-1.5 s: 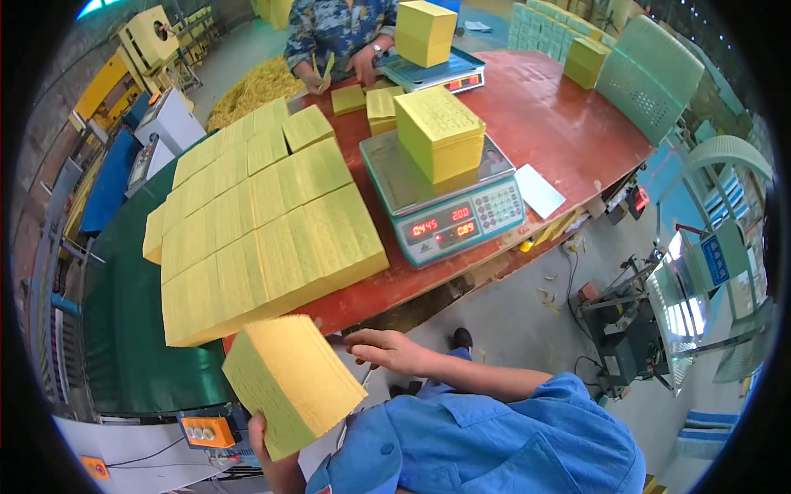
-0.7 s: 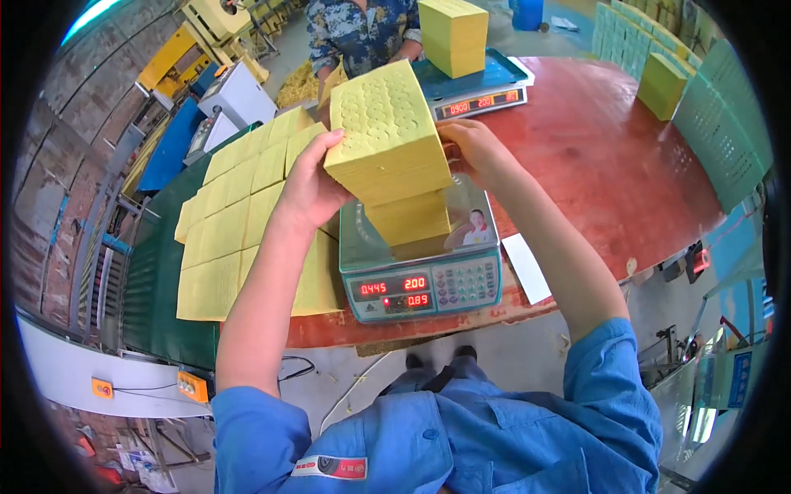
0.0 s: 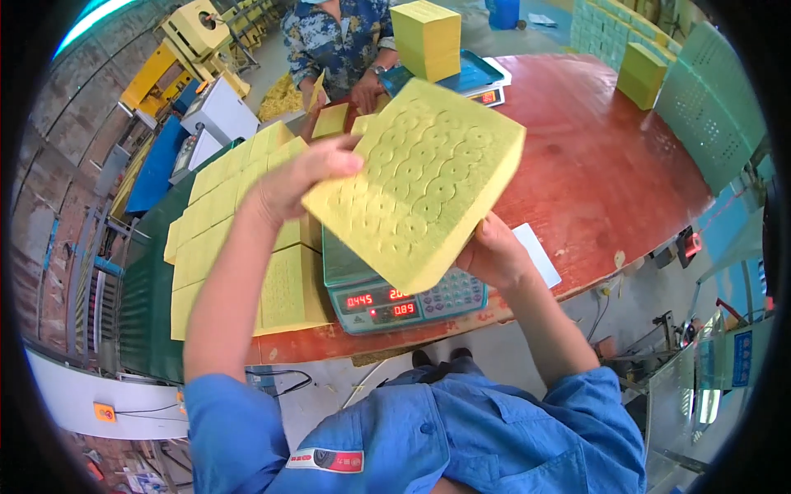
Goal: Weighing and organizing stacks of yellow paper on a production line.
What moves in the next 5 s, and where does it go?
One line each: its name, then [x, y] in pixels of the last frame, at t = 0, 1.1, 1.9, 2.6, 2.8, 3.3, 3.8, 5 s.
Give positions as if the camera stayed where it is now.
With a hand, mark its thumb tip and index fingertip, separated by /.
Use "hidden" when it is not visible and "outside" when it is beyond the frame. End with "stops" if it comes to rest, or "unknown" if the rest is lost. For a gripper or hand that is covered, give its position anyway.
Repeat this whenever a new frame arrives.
thick yellow paper stack: [414, 183] [418, 164] [366, 144] [372, 153] [369, 149] [379, 149] stops
thick yellow paper stack: [381, 238] [381, 238] [381, 238] [381, 238] [381, 238] [396, 230] [403, 217] [403, 217]
left hand: [351, 144]/[385, 138] [340, 149]/[380, 142] [322, 120]/[342, 125] [325, 128]/[340, 137] [307, 142]/[339, 142] [326, 151]/[363, 139] [303, 190]/[315, 183] [305, 336]/[317, 332]
right hand: [483, 224]/[433, 202] [437, 241]/[437, 213] [420, 142]/[414, 165] [425, 161]/[418, 171] [429, 160]/[419, 166] [408, 136]/[402, 135] [457, 158]/[439, 157] [456, 343]/[444, 335]

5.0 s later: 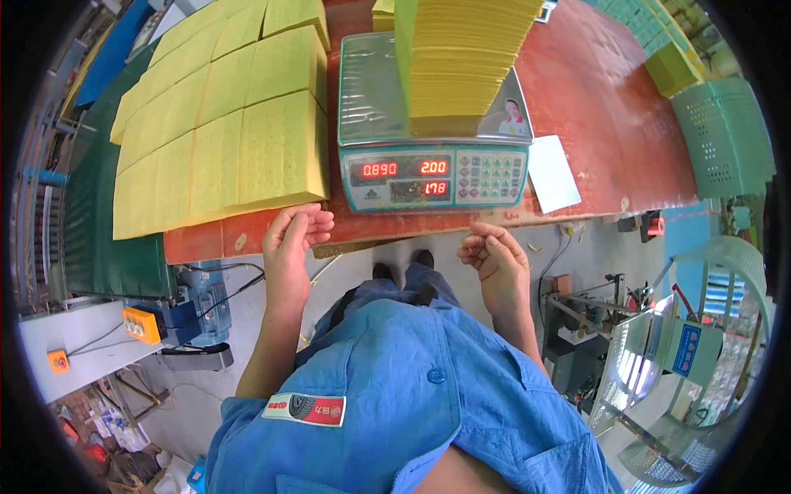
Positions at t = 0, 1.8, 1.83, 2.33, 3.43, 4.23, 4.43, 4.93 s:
thin bunch of yellow sheets: hidden hidden hidden outside outside [365, 170] [363, 169] outside
left hand: [301, 214]/[317, 208] outside outside [405, 20]/[402, 20] outside [402, 217]/[403, 215] [400, 219]/[399, 212] [337, 22]/[350, 35]
right hand: [492, 240]/[478, 228] [571, 174]/[562, 168] [570, 178]/[562, 172] [556, 201]/[549, 193] [553, 173]/[543, 167] [412, 174]/[390, 173] [406, 181]/[390, 176] [506, 52]/[498, 25]

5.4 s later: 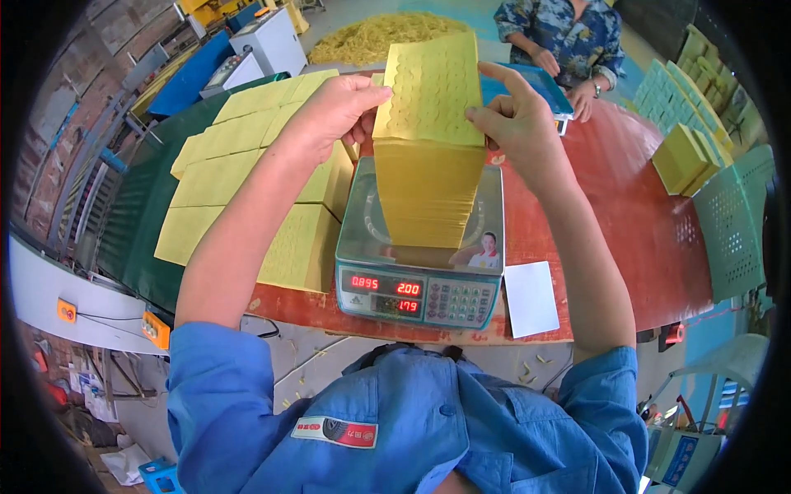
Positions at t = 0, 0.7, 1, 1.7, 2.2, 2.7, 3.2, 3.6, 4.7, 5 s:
thick yellow paper stack: [429, 154] [429, 154] [429, 154] [429, 154] [429, 154] [405, 158] [404, 177] [432, 192] [657, 160] [657, 138]
thick yellow paper stack: [426, 222] [426, 222] [426, 222] [426, 222] [426, 222] [409, 229] [422, 243] [445, 263] [643, 198] [646, 180]
thin bunch of yellow sheets: [430, 93] [437, 105] [433, 101] [421, 103] [417, 107] [414, 111] [396, 149] [421, 161] [666, 142] [666, 126]
left hand: [397, 89]/[377, 113] [402, 100]/[381, 124] [390, 101]/[370, 118] [309, 143]/[316, 150] [283, 142]/[302, 147] [402, 102]/[407, 121] [377, 146]/[392, 163] [392, 164]/[414, 181] [666, 148]/[647, 154] [665, 136]/[653, 129]
right hand: [472, 115]/[483, 76] [484, 124]/[488, 96] [489, 119]/[490, 97] [536, 204]/[527, 188] [504, 197]/[492, 188] [464, 136]/[435, 145] [473, 287]/[459, 290] [482, 279]/[455, 279] [625, 292]/[628, 284] [624, 288]/[625, 279]

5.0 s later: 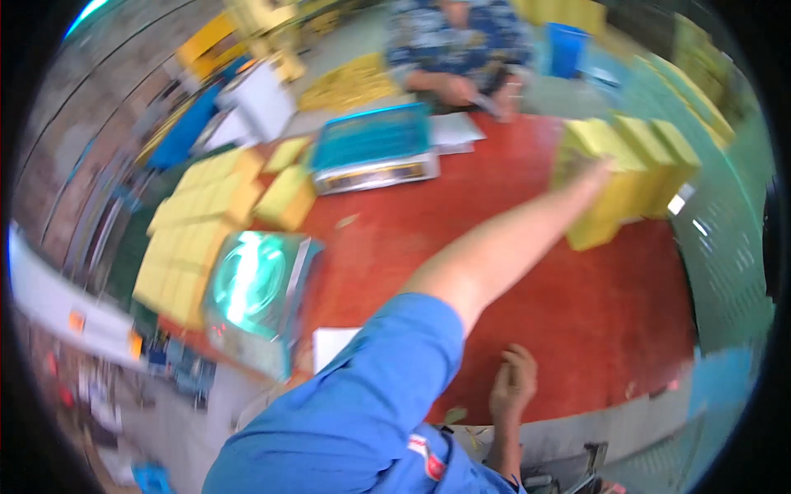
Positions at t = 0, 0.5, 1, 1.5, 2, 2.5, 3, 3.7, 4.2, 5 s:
thick yellow paper stack: [599, 163] [616, 172] stops
thick yellow paper stack: [591, 222] [578, 209] stops
thin bunch of yellow sheets: [608, 142] [632, 153] stops
thick yellow paper stack: [188, 296] [188, 296] [207, 283] [191, 323] [173, 334] [225, 246] [222, 254] [183, 284] stops
thick yellow paper stack: [205, 245] [205, 245] [205, 245] [205, 245] [205, 245] [205, 245] [205, 245] [235, 257] [201, 321] [215, 332]
left hand: [604, 157]/[594, 151] [262, 254]/[267, 245] [222, 256]/[224, 251] [206, 304]/[207, 292] [170, 341]/[179, 333] [246, 239]/[268, 229] [211, 254]/[223, 252] [246, 232]/[246, 229] [200, 308]/[195, 290] [193, 342]/[209, 337]
right hand: [508, 367]/[507, 357] [502, 360]/[496, 350] [244, 375]/[238, 371] [236, 359]/[238, 349] [194, 353]/[199, 335] [248, 242]/[250, 216] [245, 255]/[248, 231] [207, 326]/[202, 311] [247, 357]/[250, 356] [232, 349]/[236, 341]

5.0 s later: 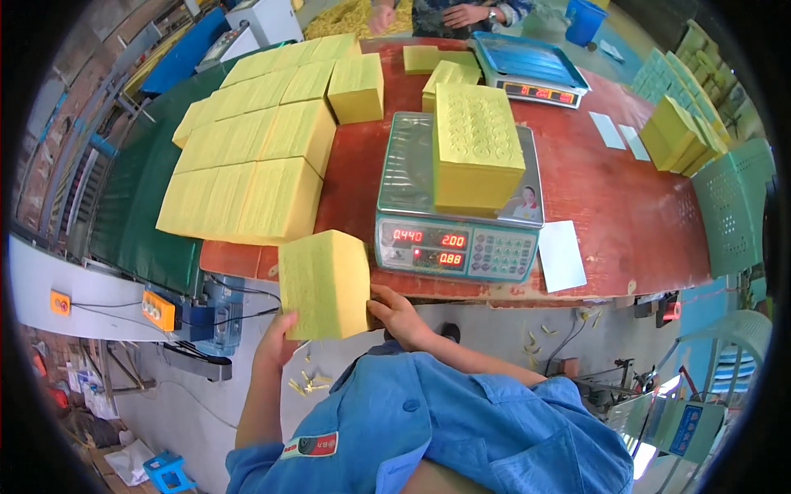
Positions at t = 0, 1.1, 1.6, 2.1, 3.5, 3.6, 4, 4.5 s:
thick yellow paper stack: [325, 287] [486, 90] [490, 92] stops
left hand: [291, 314]/[305, 299] [454, 79]/[442, 94] [459, 82]/[445, 99] [438, 76]/[436, 97] [379, 101]/[391, 101] [350, 163]/[368, 158] [321, 279]/[334, 277] [336, 274]/[350, 272]
right hand: [369, 302]/[364, 289] [523, 126]/[503, 120] [524, 132]/[505, 125] [522, 131]/[507, 126] [561, 125]/[537, 113] [568, 186]/[541, 168] [503, 293]/[485, 287] [496, 299]/[480, 291]

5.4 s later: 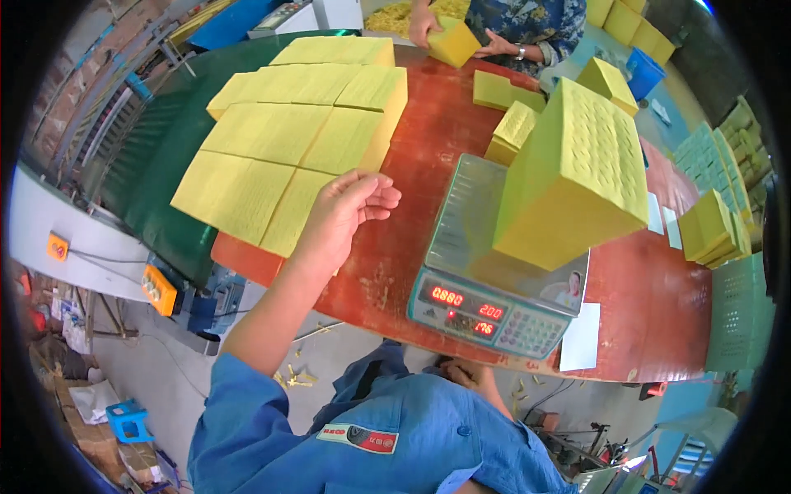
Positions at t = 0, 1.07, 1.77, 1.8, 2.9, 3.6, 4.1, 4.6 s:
thin bunch of yellow sheets: [517, 123] [527, 118] [528, 109] [527, 111] [457, 53] [448, 79] [490, 123] [555, 178]
left hand: [371, 179]/[386, 183] [508, 132]/[506, 132] [511, 115]/[509, 114] [511, 116]/[508, 115] [395, 71]/[394, 75] [364, 110]/[363, 114] [416, 106]/[413, 109] [517, 150]/[516, 146]
right hand: [451, 370]/[446, 367] [457, 368]/[449, 370] [458, 370]/[449, 374] [458, 369]/[448, 373] [506, 378]/[495, 373] [595, 357]/[596, 354] [591, 353]/[591, 350] [613, 355]/[611, 349]

